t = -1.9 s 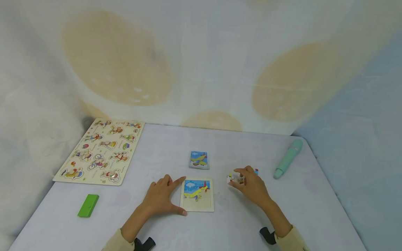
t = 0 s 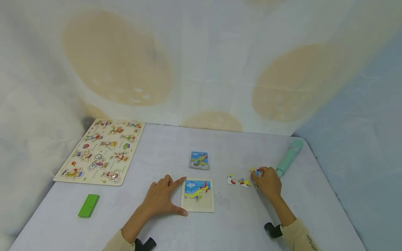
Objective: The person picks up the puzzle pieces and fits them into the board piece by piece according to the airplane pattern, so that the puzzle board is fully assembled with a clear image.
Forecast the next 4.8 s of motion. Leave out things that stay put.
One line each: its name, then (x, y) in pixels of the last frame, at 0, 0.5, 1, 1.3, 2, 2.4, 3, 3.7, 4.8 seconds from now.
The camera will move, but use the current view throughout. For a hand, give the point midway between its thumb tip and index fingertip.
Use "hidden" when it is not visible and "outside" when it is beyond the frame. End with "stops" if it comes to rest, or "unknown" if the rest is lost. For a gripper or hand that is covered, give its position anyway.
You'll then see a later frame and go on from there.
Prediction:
blue and yellow puzzle piece: (256, 172) (254, 171) (241, 176) (230, 180) (209, 192) stops
right hand: (257, 172) (253, 171) (240, 176) (228, 182) (209, 192) (208, 194) (205, 199) (204, 206) (230, 182)

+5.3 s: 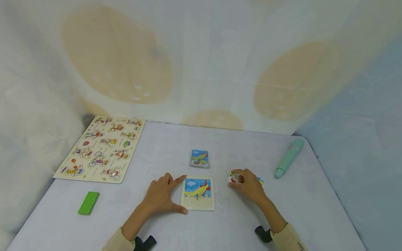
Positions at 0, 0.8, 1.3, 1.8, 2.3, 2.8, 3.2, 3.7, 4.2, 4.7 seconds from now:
white puzzle piece with red patch: (233, 178) (232, 179) (231, 182) (231, 184) (229, 183) (217, 190) (209, 196) (200, 200) (193, 201) (190, 201)
right hand: (231, 178) (231, 180) (230, 182) (231, 185) (229, 185) (216, 193) (207, 196) (199, 201) (192, 202) (190, 201)

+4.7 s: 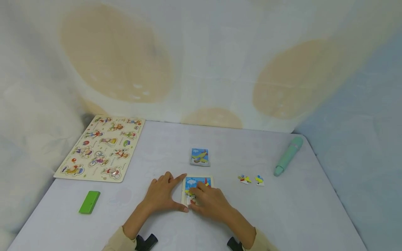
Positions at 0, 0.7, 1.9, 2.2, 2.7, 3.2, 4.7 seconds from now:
yellow, red and white puzzle piece: (245, 179) (245, 179) (245, 179) (245, 179) (246, 179) (246, 179) (227, 186)
right hand: (190, 199) (190, 211) (196, 203) (220, 189) (245, 180) (246, 180) (226, 188)

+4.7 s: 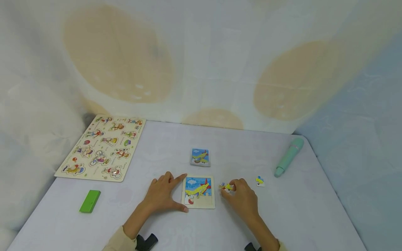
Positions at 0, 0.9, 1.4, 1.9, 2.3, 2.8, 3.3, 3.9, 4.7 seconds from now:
yellow, red and white puzzle piece: (227, 187) (199, 198) stops
right hand: (227, 189) (200, 199) (199, 206) (197, 213) (207, 202) (245, 185) (260, 181) (261, 183) unknown

